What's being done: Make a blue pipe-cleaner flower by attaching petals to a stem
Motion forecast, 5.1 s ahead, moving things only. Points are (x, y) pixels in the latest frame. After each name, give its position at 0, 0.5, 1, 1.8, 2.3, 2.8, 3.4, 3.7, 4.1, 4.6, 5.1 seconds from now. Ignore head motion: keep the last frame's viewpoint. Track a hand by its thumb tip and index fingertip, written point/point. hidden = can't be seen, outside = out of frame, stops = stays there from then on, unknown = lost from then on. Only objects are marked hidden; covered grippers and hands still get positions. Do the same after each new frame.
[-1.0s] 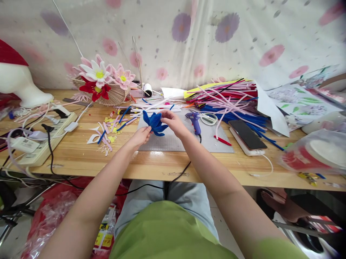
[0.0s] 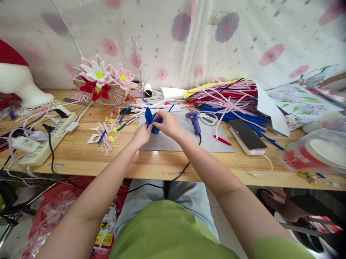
blue pipe-cleaner flower on a stem: (152, 121) (151, 118) (152, 118) (151, 120) (144, 120) (139, 114) (140, 113) (139, 115) (141, 115) (133, 115) (129, 117)
left hand: (152, 125)/(150, 130) (152, 125)/(149, 128) (152, 124)/(150, 127) (149, 123)/(151, 130) (142, 124)/(146, 125) (139, 121)/(142, 117) (140, 120)/(143, 120) (142, 122)/(144, 121) (142, 123)/(144, 121) (135, 121)/(138, 120) (137, 120)/(136, 125)
right hand: (155, 123)/(154, 121) (156, 123)/(156, 121) (155, 123)/(158, 119) (159, 117)/(165, 102) (167, 121)/(167, 124) (164, 125)/(165, 128) (165, 125)/(165, 128) stops

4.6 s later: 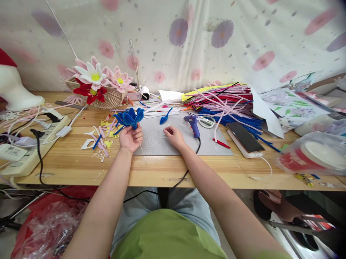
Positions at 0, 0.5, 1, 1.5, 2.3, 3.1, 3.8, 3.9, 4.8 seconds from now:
blue pipe-cleaner flower on a stem: (130, 119) (127, 121) (125, 122) (127, 123) (122, 125) (130, 126) (135, 126) stops
blue pipe-cleaner petal: (164, 119) (164, 119) (164, 119) (164, 119) (160, 119) (158, 132) (157, 133) stops
left hand: (132, 125)/(137, 125) (135, 124)/(134, 129) (134, 125)/(133, 127) (135, 126)/(135, 126) (133, 125)/(133, 131) (145, 125)/(143, 135) (153, 131)/(149, 132) (151, 129)/(147, 132) (153, 133)/(150, 128)
right hand: (164, 131)/(164, 132) (164, 131)/(164, 133) (164, 132)/(163, 133) (164, 132)/(163, 133) (163, 119)/(161, 118) (161, 131)/(157, 130) (158, 132)/(157, 131) stops

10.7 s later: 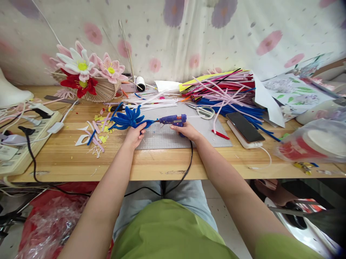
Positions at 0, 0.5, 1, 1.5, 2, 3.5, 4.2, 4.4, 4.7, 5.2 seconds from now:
blue pipe-cleaner flower on a stem: (128, 119) (128, 120) (128, 120) (127, 119) (128, 120) (125, 121) (124, 120) (124, 118) (130, 116) (138, 117)
blue pipe-cleaner petal: (148, 124) (148, 124) (148, 123) (148, 124) (148, 123) (144, 120) (143, 119) (149, 117) (168, 109) (168, 105)
purple hot glue gun: (175, 121) (175, 120) (175, 121) (175, 120) (175, 120) (189, 114) stops
left hand: (148, 123)/(147, 123) (148, 123)/(146, 123) (148, 123)/(146, 123) (148, 123)/(147, 123) (148, 123)/(147, 124) (142, 120)/(143, 119) (142, 119)/(140, 122) (144, 120)/(141, 122) (135, 117)/(139, 123) (140, 120)/(147, 123)
right hand: (170, 127)/(173, 127) (170, 127)/(172, 126) (170, 127)/(172, 126) (171, 126)/(173, 126) (170, 127)/(172, 126) (186, 120)/(195, 116) (141, 124)/(144, 126) (149, 120)/(152, 121) (171, 112)/(175, 109) (169, 107)/(170, 109)

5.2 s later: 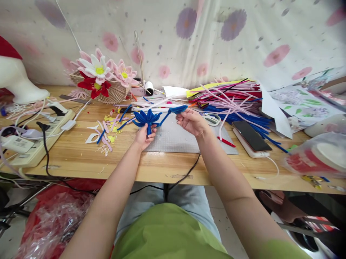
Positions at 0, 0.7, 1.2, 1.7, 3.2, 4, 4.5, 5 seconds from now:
blue pipe-cleaner flower on a stem: (147, 119) (150, 121) (151, 122) (151, 123) (155, 118) stops
blue pipe-cleaner petal: (178, 110) (160, 121) (160, 122) (159, 123) hidden hidden hidden hidden
left hand: (148, 122)/(155, 126) (150, 122)/(159, 128) (150, 120)/(160, 130) (156, 123)/(159, 132) (155, 125)/(155, 128) (152, 124)/(149, 125) (150, 123)/(148, 125) unknown
right hand: (179, 112)/(180, 113) (157, 119)/(159, 118) (156, 119)/(158, 119) (155, 120)/(157, 119) (157, 126)/(157, 118) (156, 129)/(156, 124) (156, 130)/(155, 122) (157, 126)/(154, 121)

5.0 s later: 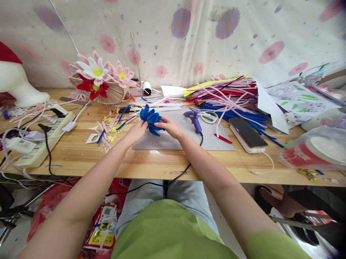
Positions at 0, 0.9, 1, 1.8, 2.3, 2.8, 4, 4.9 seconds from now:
blue pipe-cleaner flower on a stem: (151, 119) (151, 123) (151, 123) (150, 122) (151, 122) (147, 115) (152, 112) (152, 95)
right hand: (154, 125)/(151, 121) (155, 129)/(156, 120) (155, 128)/(156, 120) (153, 126)/(152, 118) (154, 124)/(155, 115) (153, 121)/(155, 125) (148, 118)/(148, 124) (147, 113)/(147, 111)

